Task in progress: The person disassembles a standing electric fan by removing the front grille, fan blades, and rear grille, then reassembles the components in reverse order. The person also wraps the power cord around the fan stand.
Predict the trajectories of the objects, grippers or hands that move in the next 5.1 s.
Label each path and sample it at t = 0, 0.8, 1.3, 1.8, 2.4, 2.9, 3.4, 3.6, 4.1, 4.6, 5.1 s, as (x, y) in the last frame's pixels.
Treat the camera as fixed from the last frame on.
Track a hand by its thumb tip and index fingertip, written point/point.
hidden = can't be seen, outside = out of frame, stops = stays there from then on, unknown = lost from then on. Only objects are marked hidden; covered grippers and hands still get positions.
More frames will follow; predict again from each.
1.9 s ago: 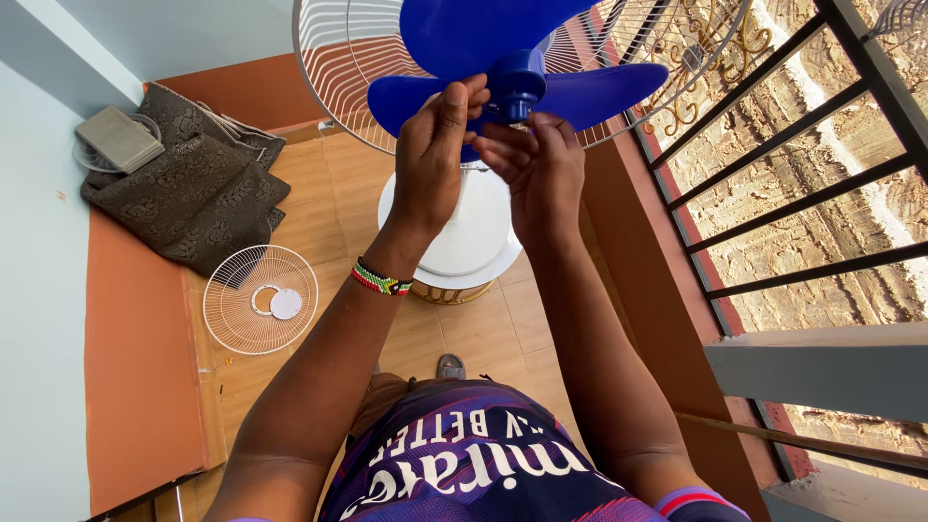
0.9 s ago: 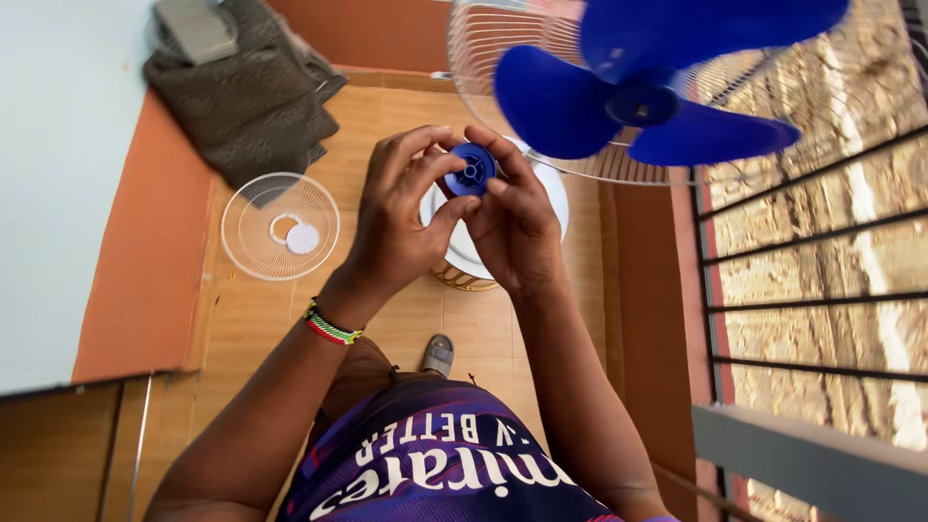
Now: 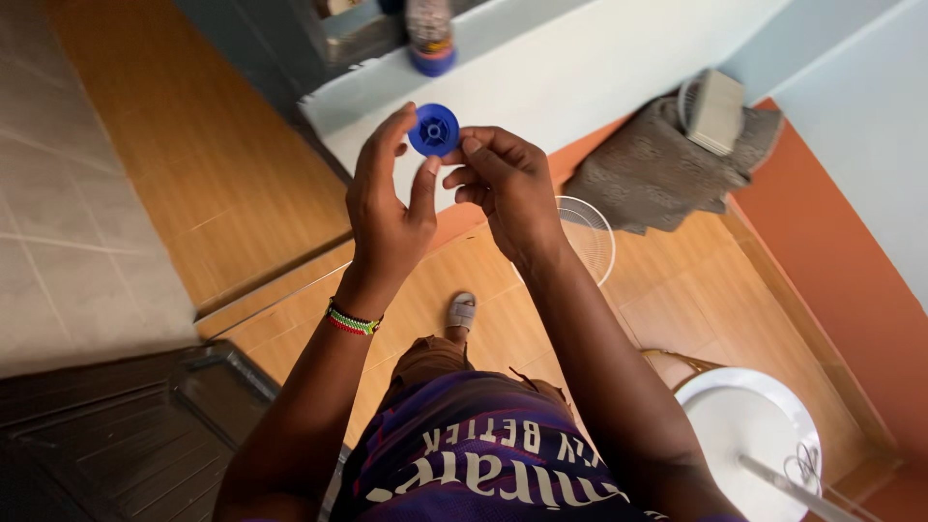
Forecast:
blue blade cap: (434, 130) (334, 71) stops
blue three-blade fan propeller: outside outside outside outside outside outside outside outside outside outside (873, 206)
left hand: (430, 158)/(413, 113) (378, 132)/(363, 107) (805, 188)/(805, 188) outside outside outside outside outside outside outside (782, 181)/(793, 193)
right hand: (472, 141)/(453, 140) (447, 141)/(426, 133) (832, 306)/(822, 281) outside outside outside outside outside outside outside (765, 253)/(788, 217)

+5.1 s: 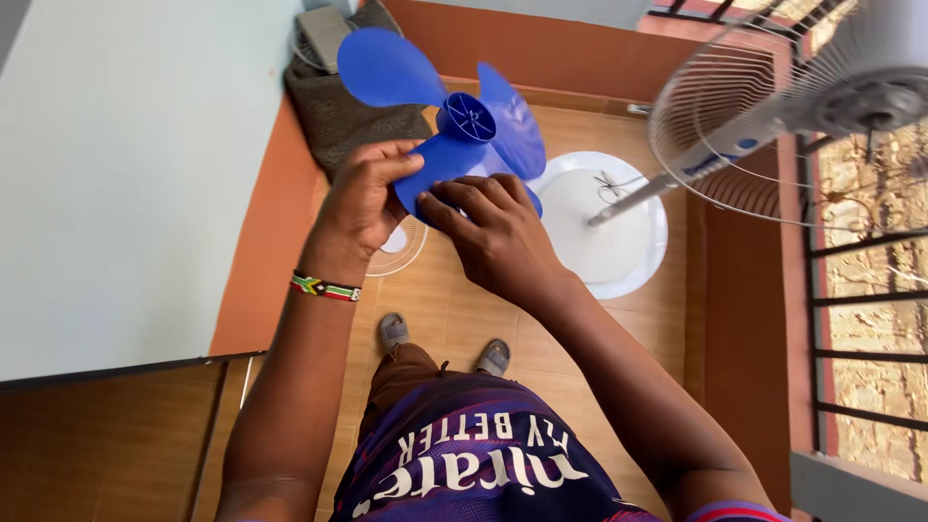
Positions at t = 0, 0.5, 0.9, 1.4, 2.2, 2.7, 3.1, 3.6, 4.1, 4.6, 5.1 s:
blue three-blade fan propeller: (465, 122) (318, 113) (330, 168) (366, 223) stops
white plastic grille lock nut: (874, 107) (874, 107) (874, 107) (874, 107) (874, 107) (874, 107) (874, 107) (874, 107) (874, 107) (758, 91) (764, 91)
white wire rear fan grille: (863, 101) (863, 101) (863, 101) (863, 101) (863, 101) (863, 101) (804, 135) (764, 101) (744, 96) (742, 80) (756, 80)
left hand: (414, 153)/(434, 146) (287, 171)/(289, 139) (317, 203)/(297, 186) (370, 253)/(361, 234) (368, 199)/(372, 194) (522, 205)/(526, 194) (644, 216)/(630, 195) (616, 171)/(619, 176) (592, 167)/(580, 163) (620, 154)/(623, 160) (627, 162)/(628, 161)
right hand: (452, 222)/(423, 198) (330, 147)/(342, 132) (343, 177)/(342, 175) (381, 226)/(377, 229) (384, 196)/(375, 186) (560, 194)/(562, 178) (732, 240)/(733, 243) (708, 236)/(709, 231) (730, 235)/(760, 236) (749, 90)/(768, 71) (757, 96)/(809, 77)

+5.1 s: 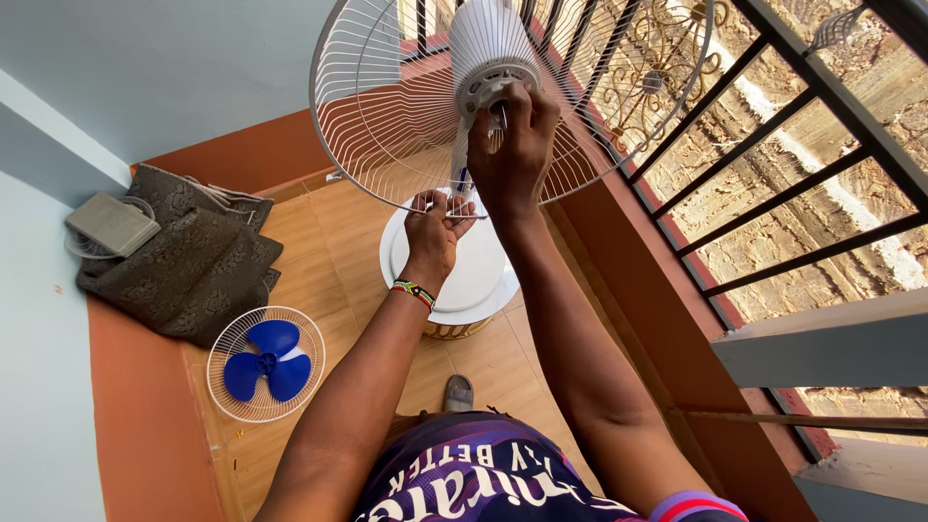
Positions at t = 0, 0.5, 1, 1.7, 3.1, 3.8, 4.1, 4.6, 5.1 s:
white plastic grille lock nut: (500, 99) (504, 99) (512, 92) (515, 91) (537, 110) (527, 100) (530, 99) (525, 99) (529, 114)
white wire rear fan grille: (499, 87) (504, 93) (508, 89) (510, 88) (524, 99) (519, 91) (517, 88) (521, 86) (520, 94)
left hand: (443, 196)/(444, 195) (454, 206)/(452, 207) (456, 206)/(453, 206) (450, 205)/(449, 206) (503, 107)/(522, 78) stops
right hand: (487, 111)/(509, 84) (497, 113)/(518, 85) (497, 107)/(518, 81) (503, 122)/(492, 113) (517, 151)/(501, 126) (516, 102)/(541, 98) (503, 121)/(512, 104) (543, 91)/(519, 95) (500, 129)/(531, 96)

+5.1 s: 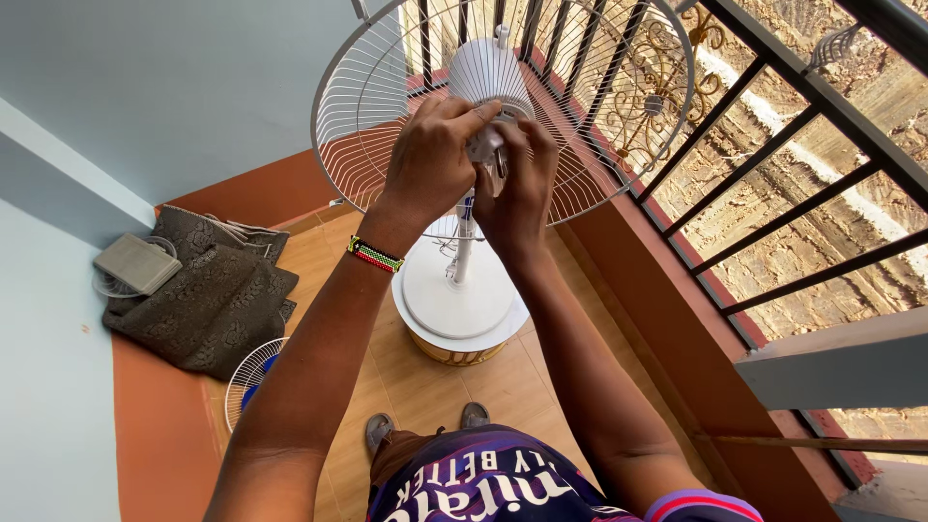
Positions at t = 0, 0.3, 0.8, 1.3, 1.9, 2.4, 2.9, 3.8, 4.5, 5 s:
white plastic grille lock nut: (494, 142) (502, 138) (512, 192) (526, 253) (161, 502) outside outside outside stops
white wire rear fan grille: (497, 122) (499, 115) (504, 143) (503, 160) (503, 160) (503, 160) (503, 160) (503, 160) (492, 197) (513, 214)
left hand: (478, 135)/(492, 102) (478, 137)/(498, 98) (467, 182)/(500, 133) (489, 237)/(492, 216) (228, 417)/(221, 399) outside outside outside (302, 238)/(294, 207) (309, 224)/(336, 197)
right hand: (478, 156)/(503, 124) (477, 150)/(519, 128) (486, 200)/(528, 174) (544, 247)/(536, 214) (273, 443)/(263, 364) outside outside outside (316, 291)/(338, 251) (350, 285)/(371, 234)

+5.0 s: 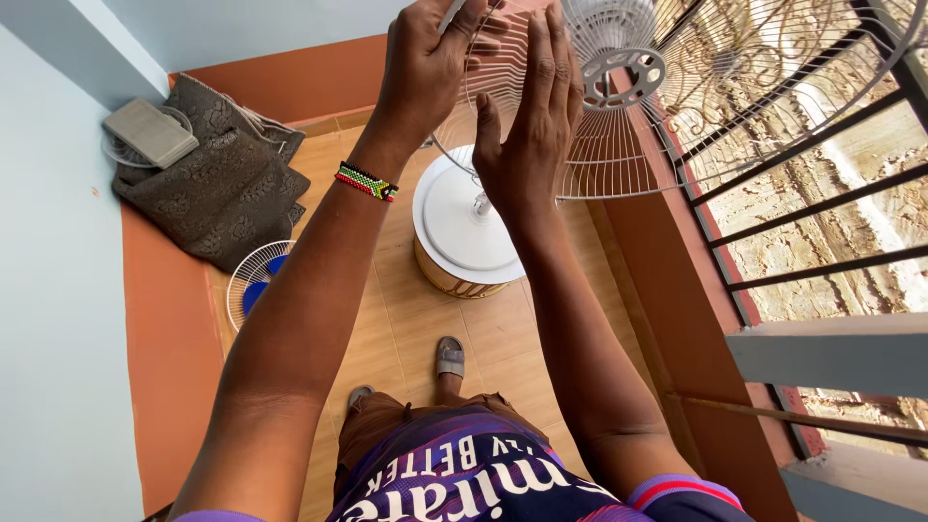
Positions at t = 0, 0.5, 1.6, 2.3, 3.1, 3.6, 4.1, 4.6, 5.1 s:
white wire rear fan grille: (621, 78) (511, 188) (313, 203) (302, 214) (311, 161) (328, 153) (292, 159) (313, 182) (291, 144)
left hand: (484, 1)/outside (362, 162)/(388, 170) (244, 209)/(212, 149) (286, 226)/(290, 200) (234, 215)/(244, 216) (346, 248)/(295, 222) (295, 222)/(265, 187) (284, 233)/(266, 199) (229, 234)/(224, 225)
right hand: (487, 93)/(541, 21) (425, 141)/(449, 110) (252, 254)/(248, 235) (289, 245)/(297, 226) (315, 282)/(317, 277) (239, 179)/(265, 162) (301, 246)/(301, 232) (300, 248)/(302, 235) (322, 277)/(306, 268)

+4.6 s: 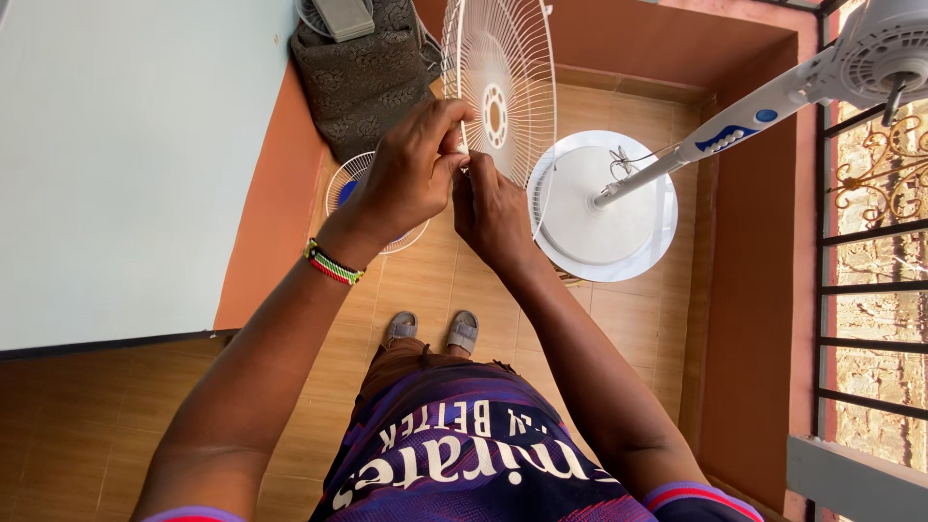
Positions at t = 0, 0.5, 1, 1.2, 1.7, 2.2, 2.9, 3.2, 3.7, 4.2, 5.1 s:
white wire rear fan grille: (496, 115) (484, 69) (406, 35) (410, 71) (396, 175) (399, 213) (402, 221) stops
white fan stand with motor and round base: (728, 135) (728, 135) (728, 135) (728, 135) (728, 135) (728, 135) (728, 135) (728, 135) (716, 192) (690, 188) (682, 186)
left hand: (461, 154)/(471, 116) (403, 135)/(398, 124) (413, 176)/(393, 151) (424, 185)/(407, 162) (388, 230)/(388, 227) (395, 255)/(397, 256) (415, 225)/(421, 228) (479, 222)/(486, 226) (684, 214)/(686, 185) (710, 209)/(704, 180) (677, 204)/(691, 159)
right hand: (460, 174)/(468, 162) (461, 208)/(453, 195) (473, 166)/(494, 154) (463, 177)/(483, 159) (435, 217)/(445, 207) (428, 241)/(438, 235) (445, 224)/(445, 220) (514, 232)/(514, 223) (734, 218)/(763, 203) (714, 191)/(719, 181) (672, 222)/(683, 208)

